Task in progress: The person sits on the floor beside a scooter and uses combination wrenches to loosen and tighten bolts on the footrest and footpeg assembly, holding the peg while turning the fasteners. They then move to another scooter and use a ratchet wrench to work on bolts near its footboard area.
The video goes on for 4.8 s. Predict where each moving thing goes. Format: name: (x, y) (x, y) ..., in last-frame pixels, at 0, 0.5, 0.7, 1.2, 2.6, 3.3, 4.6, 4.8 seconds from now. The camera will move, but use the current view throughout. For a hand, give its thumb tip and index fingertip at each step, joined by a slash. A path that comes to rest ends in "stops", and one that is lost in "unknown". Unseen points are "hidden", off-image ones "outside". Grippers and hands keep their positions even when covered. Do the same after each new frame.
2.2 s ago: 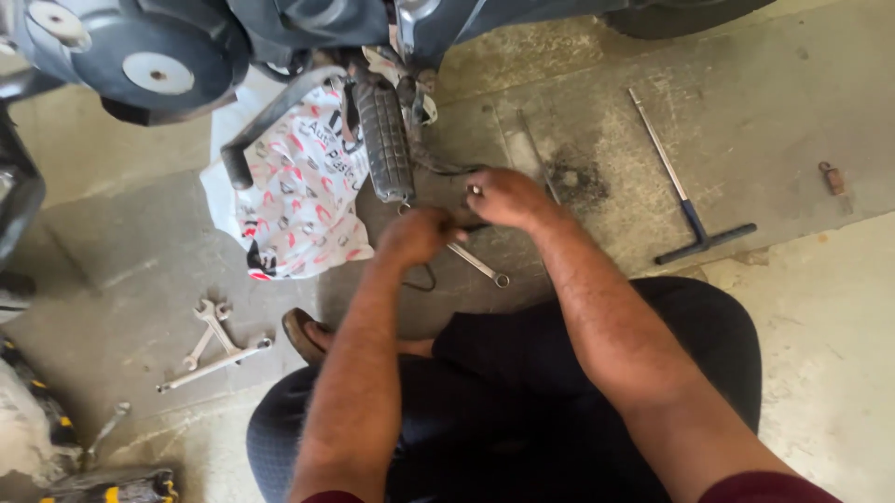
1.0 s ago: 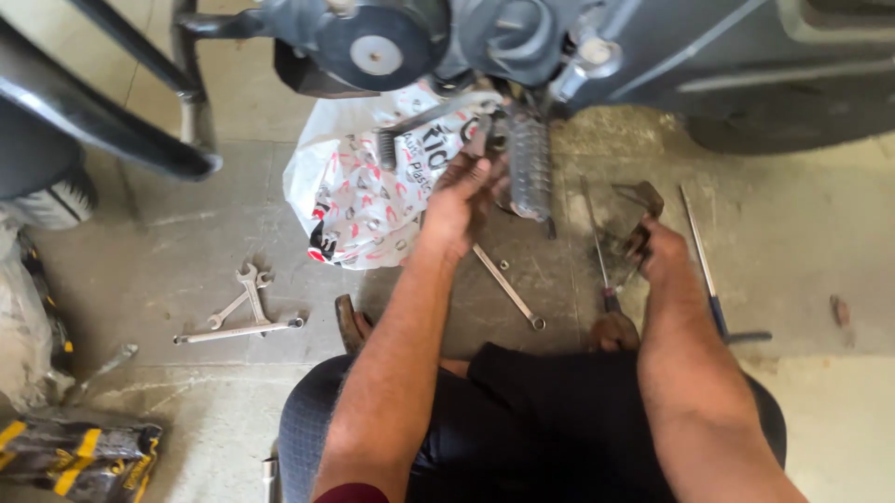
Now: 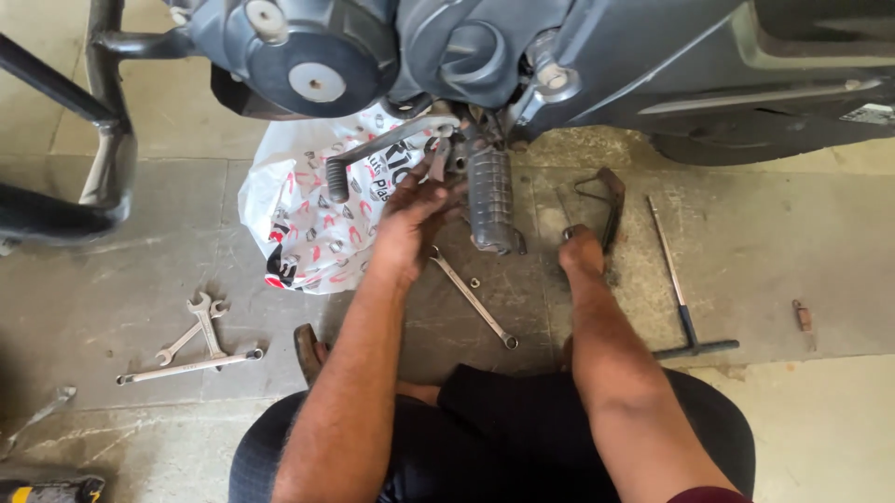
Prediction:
small open-end wrench: (571, 233) (574, 241) (575, 245) (578, 254) stops
left hand: (439, 193)/(433, 157) (342, 190)/(341, 181) (401, 211)/(388, 195) (202, 410)/(171, 395) unknown
right hand: (573, 238)/(578, 228) (562, 219)/(562, 201) (561, 214)/(586, 190) (556, 219)/(572, 198) outside outside (746, 420)/(742, 391) outside/(472, 483)

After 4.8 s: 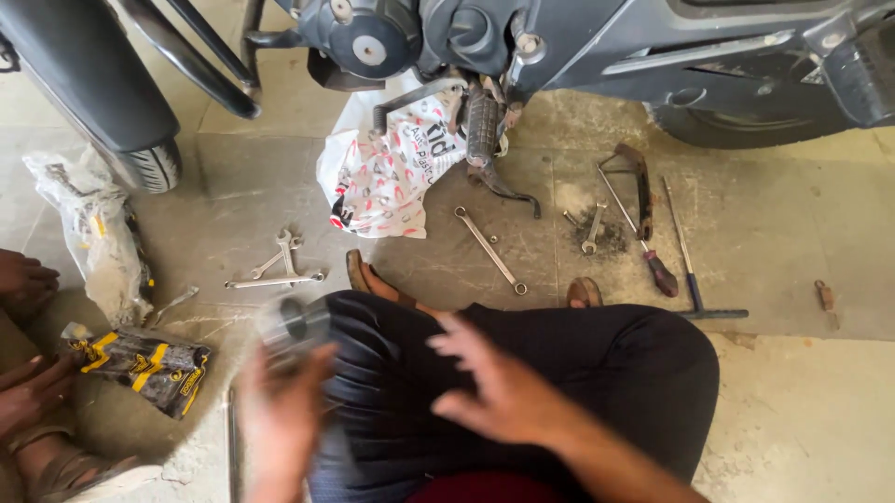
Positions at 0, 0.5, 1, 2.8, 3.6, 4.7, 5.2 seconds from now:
chrome ratchet wrench with grey grip: (305, 377) (515, 330) (511, 290) (276, 274) hidden (282, 313) hidden
small chrome socket: hidden (419, 243) (457, 199) hidden hidden (291, 281) hidden
left hand: (324, 365)/(317, 350) (435, 248)/(431, 226) (457, 201)/(468, 191) (275, 259)/(285, 267) (248, 428)/(246, 421) (311, 310)/(268, 305) unknown
right hand: (451, 395)/(453, 322) (509, 306)/(489, 279) (519, 222)/(494, 246) (662, 134)/(677, 92) (646, 72)/outside (663, 85)/(726, 24) (647, 81)/(703, 11)

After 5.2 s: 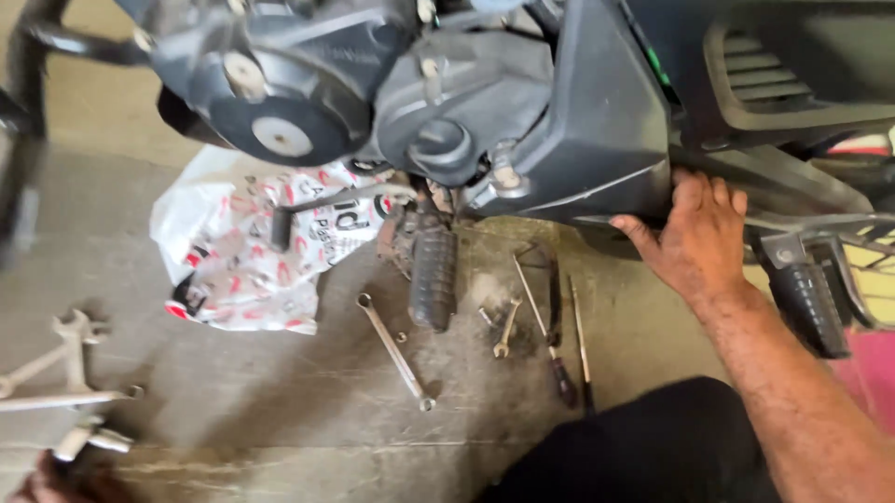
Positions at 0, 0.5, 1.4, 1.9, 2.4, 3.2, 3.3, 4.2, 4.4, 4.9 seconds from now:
chrome ratchet wrench with grey grip: hidden hidden (371, 272) (424, 263) (441, 247) (444, 229) (448, 225) (484, 240) (494, 234) (499, 229)
small chrome socket: hidden hidden hidden hidden (399, 178) (401, 157) (406, 154) (444, 159) hidden hidden
right hand: (612, 227)/(677, 176) (606, 202)/(673, 170) (621, 255)/(684, 233) (445, 311)/(443, 251) (464, 285)/(469, 244) (469, 267)/(480, 246) (481, 262)/(494, 241) (500, 284)/(515, 265) (507, 284)/(521, 262) (502, 274)/(516, 256)

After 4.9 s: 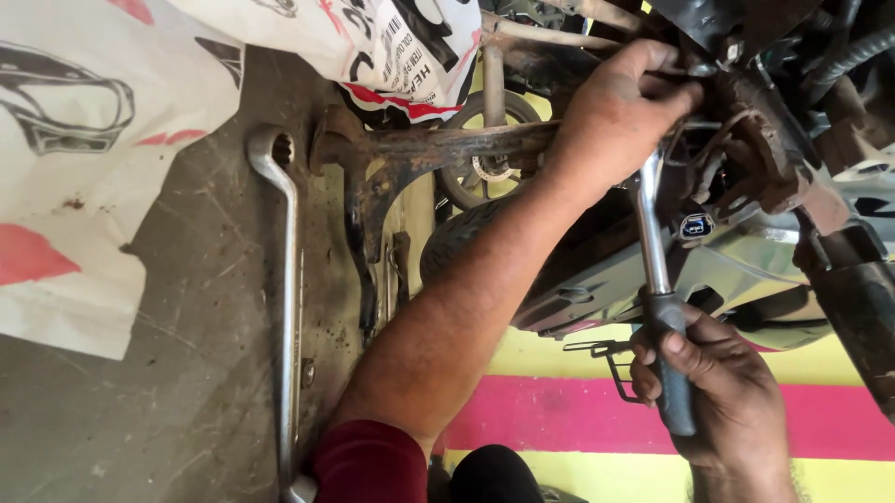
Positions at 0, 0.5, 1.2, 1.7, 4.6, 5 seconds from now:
chrome ratchet wrench with grey grip: (654, 265) (647, 288) (656, 240) (653, 246) (647, 259) (647, 255)
left hand: (691, 93)/(679, 55) (675, 99)/(682, 57) (675, 71)/(646, 16) (677, 91)/(654, 27) (689, 98)/(688, 82) (701, 97)/(694, 92)
right hand: (677, 339)/(650, 311) (660, 359)/(640, 327) (666, 311)/(651, 278) (666, 314)/(645, 282) (673, 338)/(654, 299) (684, 327)/(643, 298)

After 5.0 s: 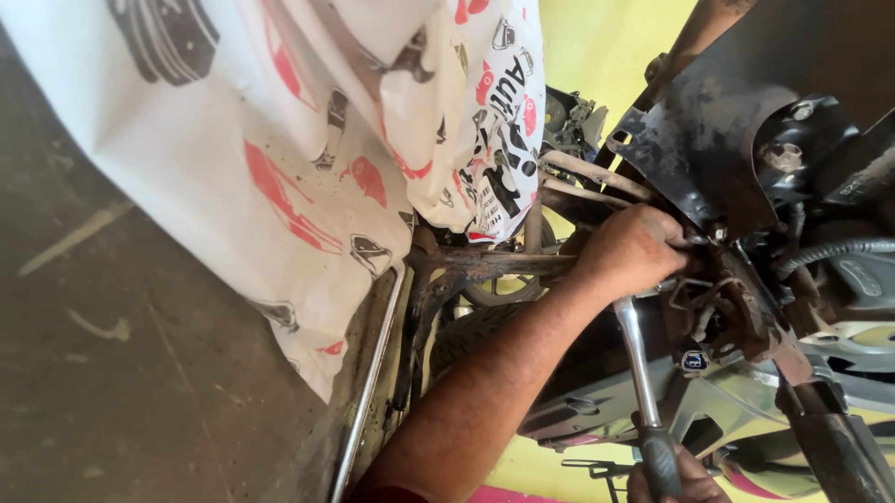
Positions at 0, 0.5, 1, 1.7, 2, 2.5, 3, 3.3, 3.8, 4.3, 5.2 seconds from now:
chrome ratchet wrench with grey grip: (642, 384) (652, 369) (649, 355) (649, 359) (649, 363) (650, 363) (651, 366) (650, 365) (654, 370) (650, 382) (621, 388)
small chrome socket: hidden hidden (683, 249) (690, 254) (691, 256) (689, 254) (692, 256) (689, 254) (690, 256) (686, 270) (651, 277)
left hand: (687, 261)/(681, 255) (691, 259)/(677, 259) (670, 268)/(671, 256) (662, 262)/(663, 252) (662, 260)/(661, 249) (672, 271)/(654, 267) (668, 265)/(662, 254) (681, 267)/(666, 251) (696, 232)/(683, 210) (686, 132)/(592, 138) (698, 122)/(611, 141)
right hand: (676, 460)/(638, 425) (675, 474)/(642, 401) (658, 451)/(637, 378) (665, 455)/(640, 379) (663, 455)/(638, 378) (679, 466)/(644, 386) (666, 455)/(637, 378) (669, 466)/(640, 383) (678, 472)/(641, 386) (670, 490)/(639, 402) (640, 481)/(616, 406)

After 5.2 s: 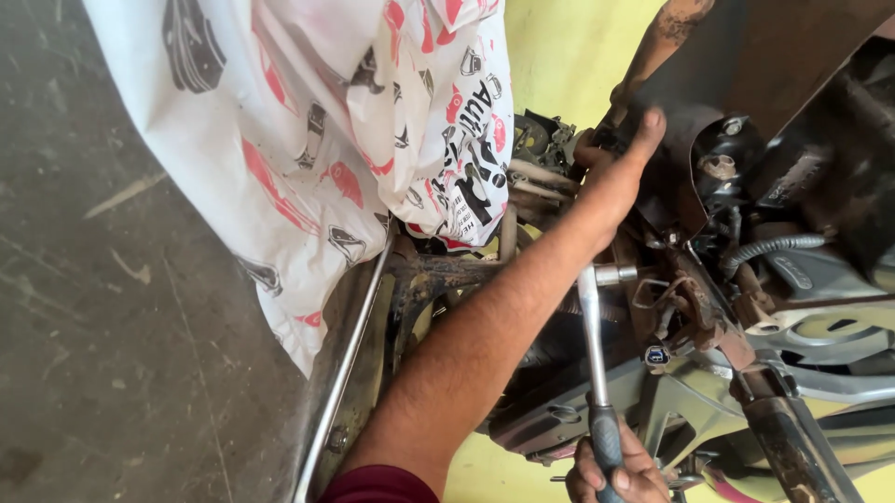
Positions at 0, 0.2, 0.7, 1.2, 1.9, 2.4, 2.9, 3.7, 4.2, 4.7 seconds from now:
chrome ratchet wrench with grey grip: (598, 384) (614, 380) (609, 357) (601, 343) (609, 336) (619, 337) (611, 339) (547, 393) hidden hidden
small chrome socket: (622, 274) (637, 276) (625, 243) (623, 230) (620, 238) (620, 236) (620, 234) hidden hidden hidden
left hand: (653, 121)/(580, 147) (649, 142)/(575, 152) (664, 137)/(598, 113) (610, 119)/(595, 142) (606, 198)/(603, 193) (604, 178)/(607, 173) (617, 164)/(592, 166) (646, 215)/(631, 183) (652, 213)/(640, 172) (582, 135)/(581, 98)
right hand: (620, 476)/(595, 403) (639, 475)/(610, 400) (643, 444)/(607, 388) (634, 424)/(599, 374) (642, 408)/(610, 370) (656, 410)/(623, 374) (649, 409)/(615, 372) (563, 483)/(547, 407) unknown

